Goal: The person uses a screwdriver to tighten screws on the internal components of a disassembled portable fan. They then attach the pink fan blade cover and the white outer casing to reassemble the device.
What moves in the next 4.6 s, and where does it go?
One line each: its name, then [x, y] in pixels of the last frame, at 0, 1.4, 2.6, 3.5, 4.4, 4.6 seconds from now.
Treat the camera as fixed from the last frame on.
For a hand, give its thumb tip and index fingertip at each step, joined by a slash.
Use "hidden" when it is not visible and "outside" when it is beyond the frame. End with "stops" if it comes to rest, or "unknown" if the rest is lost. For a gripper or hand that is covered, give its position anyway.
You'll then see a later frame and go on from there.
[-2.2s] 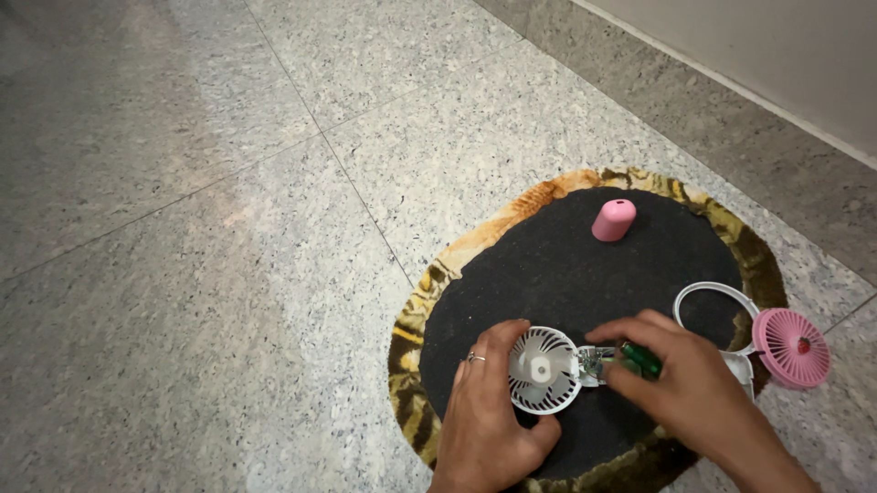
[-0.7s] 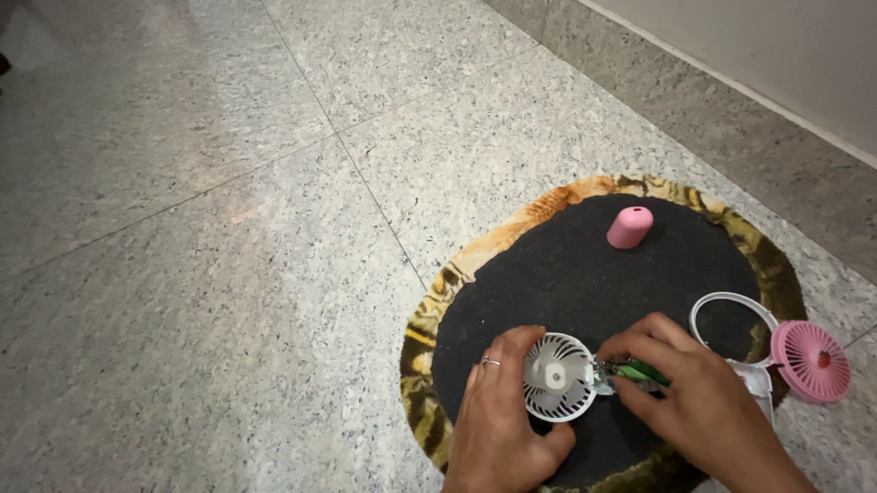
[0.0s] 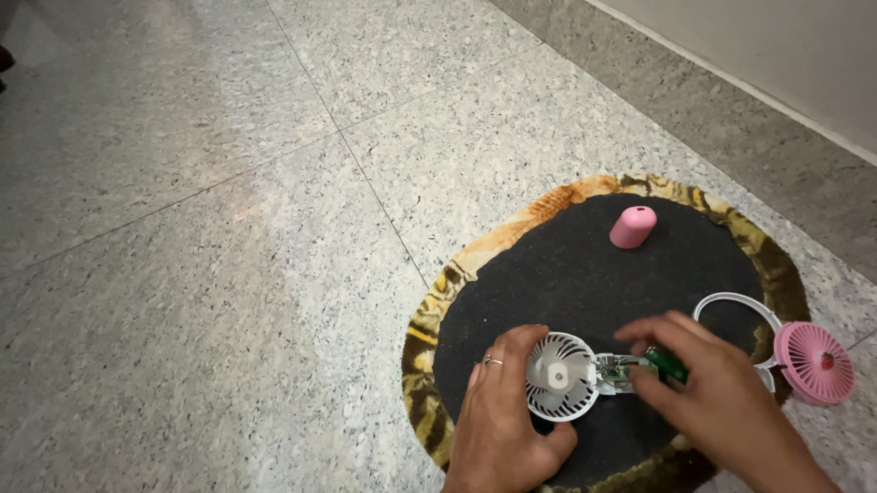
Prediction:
right hand: [628, 372]/[624, 340] [622, 369]/[621, 348] [629, 385]/[612, 349] [624, 386]/[609, 355] [628, 384]/[610, 357] [628, 380]/[615, 359]

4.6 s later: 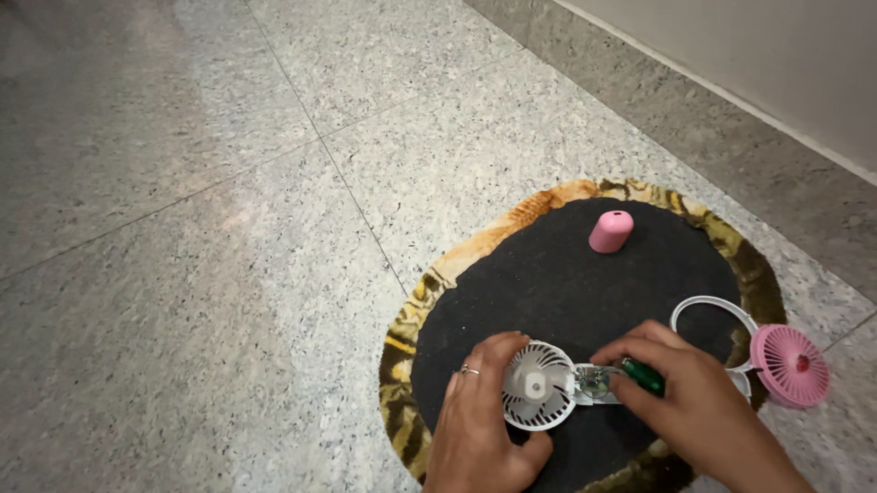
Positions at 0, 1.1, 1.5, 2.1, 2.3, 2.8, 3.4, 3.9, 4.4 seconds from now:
right hand: [612, 387]/[599, 366] [607, 377]/[602, 364] [608, 376]/[604, 369] [615, 393]/[606, 368] [601, 401]/[591, 362] stops

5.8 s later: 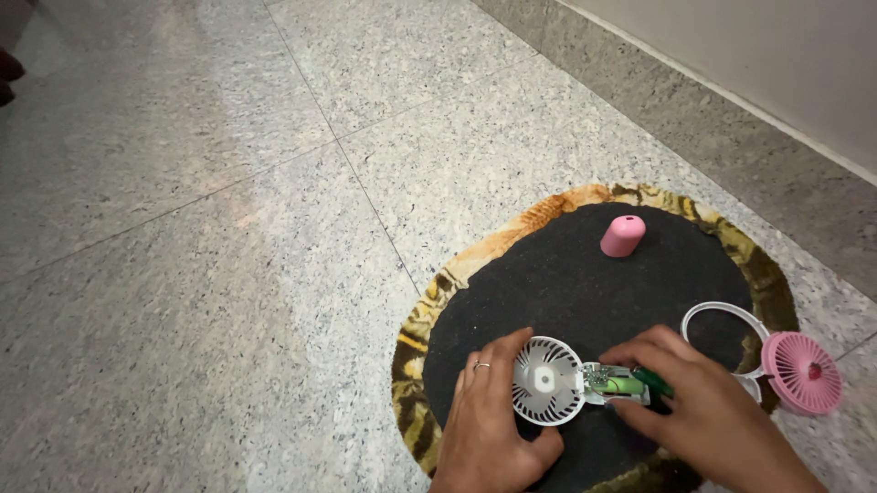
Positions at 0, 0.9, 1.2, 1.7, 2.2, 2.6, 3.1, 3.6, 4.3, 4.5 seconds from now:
opened white portable fan body: [571, 382] [560, 361] [557, 355] [558, 359] [560, 368] stops
green-handled screwdriver: [651, 381] [640, 389] [630, 391] [634, 392] [640, 388] [645, 391] [640, 377] stops
left hand: [547, 429]/[522, 332] [536, 394]/[508, 308] [539, 395]/[505, 302] [557, 400]/[508, 303] [555, 394]/[509, 307] [553, 395]/[510, 309] [555, 396]/[510, 313] stops
right hand: [608, 406]/[609, 370] [608, 411]/[615, 372] [598, 421]/[623, 387] [602, 427]/[624, 394] [608, 423]/[613, 383] [610, 426]/[618, 388] [605, 396]/[607, 371] [598, 391]/[602, 365] stops

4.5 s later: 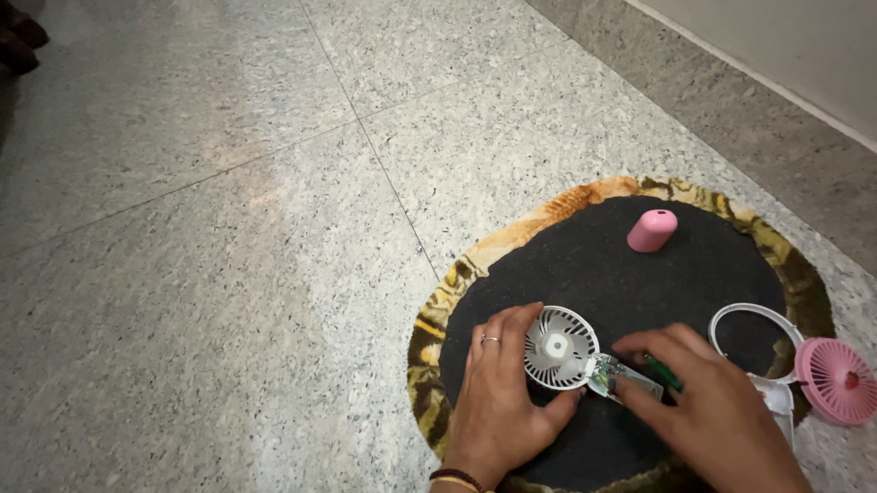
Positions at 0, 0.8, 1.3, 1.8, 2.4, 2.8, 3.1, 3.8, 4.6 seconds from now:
right hand: [623, 390]/[626, 356] [624, 393]/[623, 360] [629, 387]/[625, 364] [624, 387]/[621, 360] [615, 386]/[621, 360] [617, 392]/[615, 360] [615, 388]/[619, 360] [616, 395]/[619, 363] [626, 410]/[624, 373]

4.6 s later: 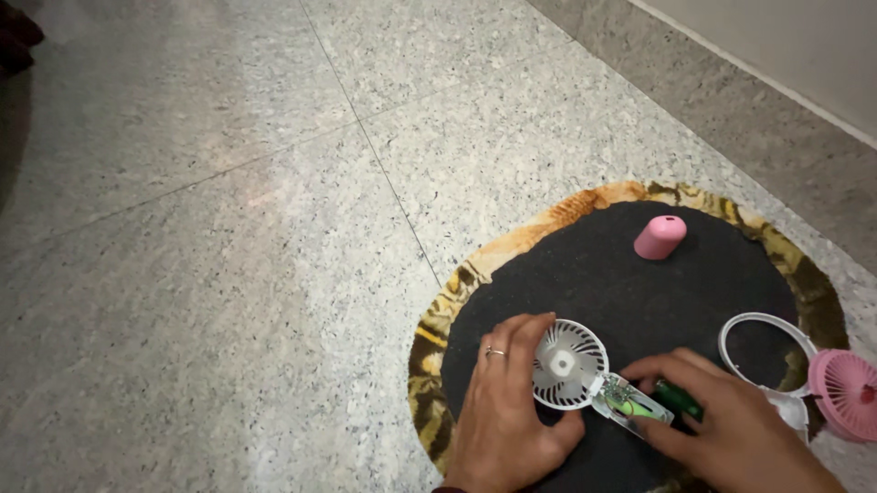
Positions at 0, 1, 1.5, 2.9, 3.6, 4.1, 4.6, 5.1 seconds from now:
right hand: [634, 426]/[632, 387] [632, 423]/[639, 396] [618, 416]/[635, 393] [618, 412]/[636, 392] [624, 418]/[636, 393] [625, 411]/[640, 394] [629, 416]/[639, 395] [625, 421]/[638, 399]

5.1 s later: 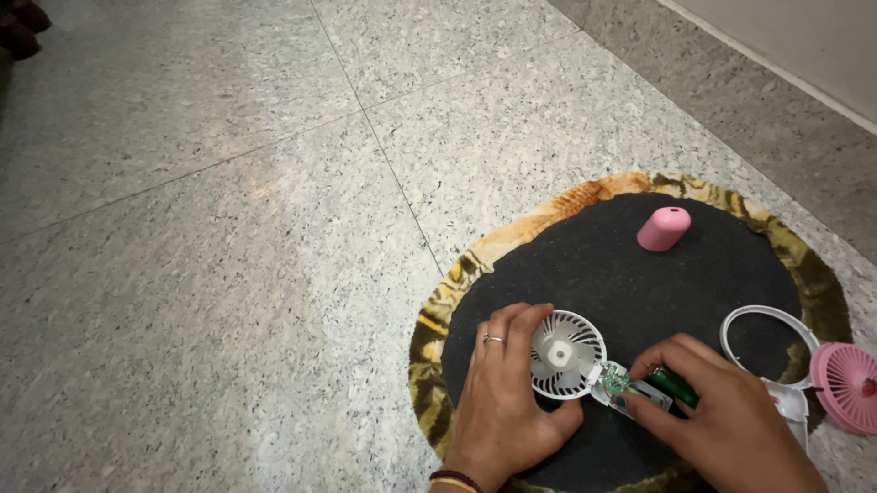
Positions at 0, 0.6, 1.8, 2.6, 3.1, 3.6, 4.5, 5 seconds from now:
right hand: [628, 410]/[641, 388] [630, 405]/[643, 383] [617, 399]/[633, 371] [620, 403]/[626, 367] [624, 402]/[618, 365] [627, 402]/[628, 370] [630, 397]/[621, 369] [628, 390]/[625, 370]

